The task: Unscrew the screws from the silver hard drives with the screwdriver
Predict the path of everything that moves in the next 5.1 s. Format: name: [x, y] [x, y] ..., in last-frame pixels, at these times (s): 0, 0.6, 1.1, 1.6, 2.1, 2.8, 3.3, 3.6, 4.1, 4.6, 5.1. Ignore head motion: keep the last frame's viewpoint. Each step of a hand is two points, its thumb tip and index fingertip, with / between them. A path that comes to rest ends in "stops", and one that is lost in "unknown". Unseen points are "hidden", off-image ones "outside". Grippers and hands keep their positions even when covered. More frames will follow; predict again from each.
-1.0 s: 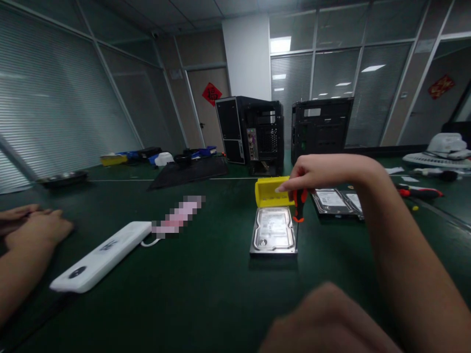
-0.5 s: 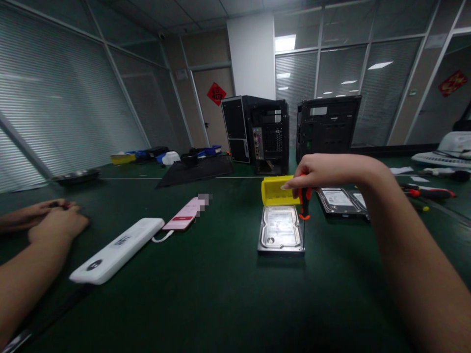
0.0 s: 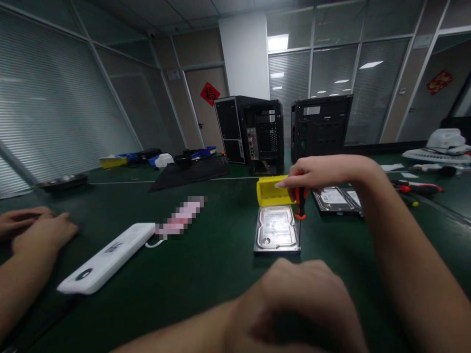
orange and black screwdriver: [300, 209] [300, 206] [305, 211] [309, 210] [316, 216] [305, 223] [306, 225] [304, 225] [307, 225] [314, 222] [307, 222]
left hand: [312, 317]/[290, 318] [302, 258]/[302, 232] [304, 257]/[304, 236] [305, 259]/[306, 239] stops
right hand: [280, 193]/[297, 199] [285, 191]/[289, 192] [290, 187]/[288, 185] [310, 179]/[298, 181] [321, 183]/[306, 173] [307, 191]/[292, 185] [303, 194]/[294, 189] [302, 194]/[288, 190] [303, 195]/[293, 191] [305, 195]/[308, 190] [300, 196]/[296, 190]

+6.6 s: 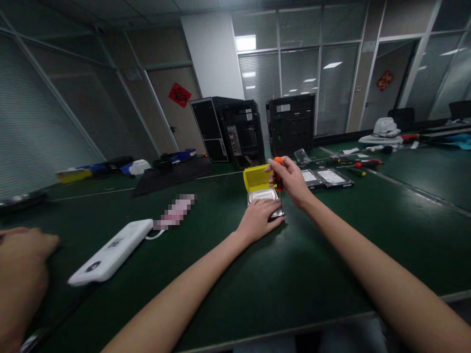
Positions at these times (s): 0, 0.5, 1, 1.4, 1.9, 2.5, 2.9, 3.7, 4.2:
orange and black screwdriver: [280, 184] [281, 182] [283, 183] [281, 181] [284, 183] [277, 187] [272, 191] [277, 190] [278, 188]
left hand: [284, 219]/[284, 207] [284, 218]/[284, 206] [284, 219]/[284, 207] [285, 219]/[287, 209] [283, 220]/[286, 212] stops
right hand: [272, 163]/[273, 166] [283, 157]/[271, 162] [273, 164]/[278, 164] [284, 158]/[272, 167] [279, 162]/[282, 166] [270, 167]/[270, 170] [263, 173]/[265, 175] [270, 170]/[272, 175] [280, 165]/[270, 172]

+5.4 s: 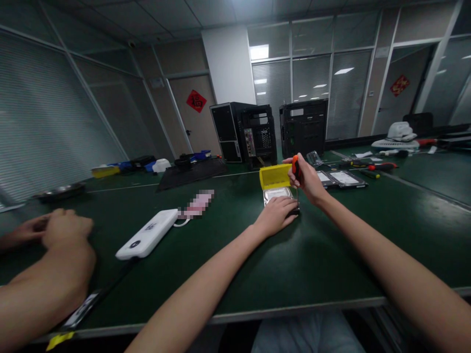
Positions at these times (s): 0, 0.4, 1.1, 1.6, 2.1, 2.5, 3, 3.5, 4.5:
right hand: [299, 158]/[286, 164] [299, 160]/[296, 159] [302, 157]/[300, 155] [302, 156]/[293, 153] [297, 160]/[297, 157] [304, 155]/[296, 155] [304, 156]/[298, 154] [298, 158]/[298, 160] [301, 156]/[296, 162]

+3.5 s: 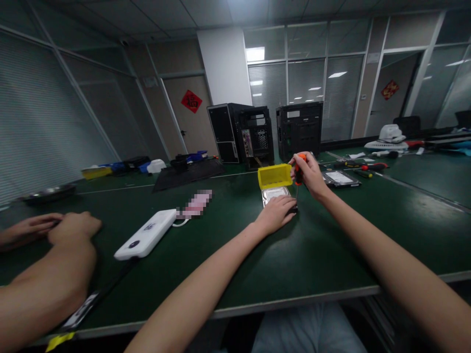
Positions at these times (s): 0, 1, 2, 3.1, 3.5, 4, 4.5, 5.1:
right hand: [297, 158]/[296, 160] [300, 155]/[295, 161] [301, 156]/[296, 157] [309, 152]/[301, 161] [306, 151]/[294, 161] [308, 151]/[298, 158] [304, 154]/[295, 157] [304, 153]/[296, 156]

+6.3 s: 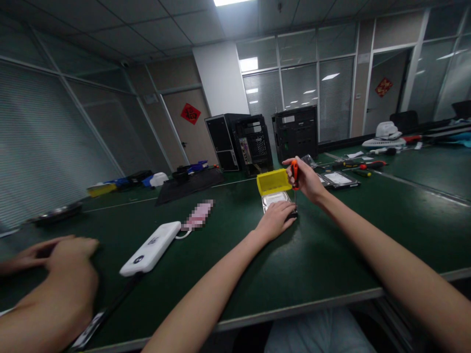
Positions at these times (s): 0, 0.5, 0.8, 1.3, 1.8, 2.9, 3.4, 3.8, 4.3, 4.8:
orange and black screwdriver: [295, 183] [297, 184] [295, 183] [296, 183] [295, 185] [295, 185] [320, 171] [329, 178] [309, 184] [297, 172]
right hand: [299, 158]/[288, 166] [292, 164]/[294, 164] [298, 159]/[288, 167] [299, 158]/[289, 166] [290, 164]/[292, 169] [290, 166]/[291, 170] [319, 150]/[321, 150] [334, 162]/[326, 171] [306, 188]/[302, 181] [290, 165]/[293, 169]

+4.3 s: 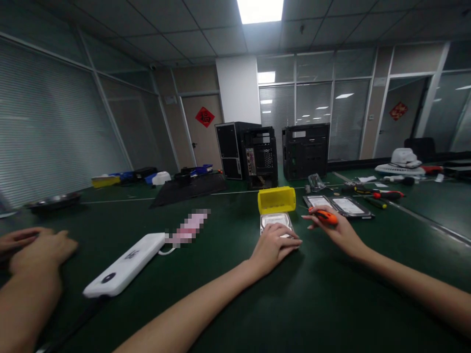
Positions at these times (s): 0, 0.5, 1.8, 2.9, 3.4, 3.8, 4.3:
orange and black screwdriver: [320, 217] [307, 199] [308, 199] [301, 206] stops
right hand: [316, 221]/[312, 211] [300, 190]/[303, 194] [315, 191]/[297, 188] [293, 194]/[289, 194] [287, 190]/[298, 192] [287, 193]/[291, 195] [291, 196]/[290, 197]

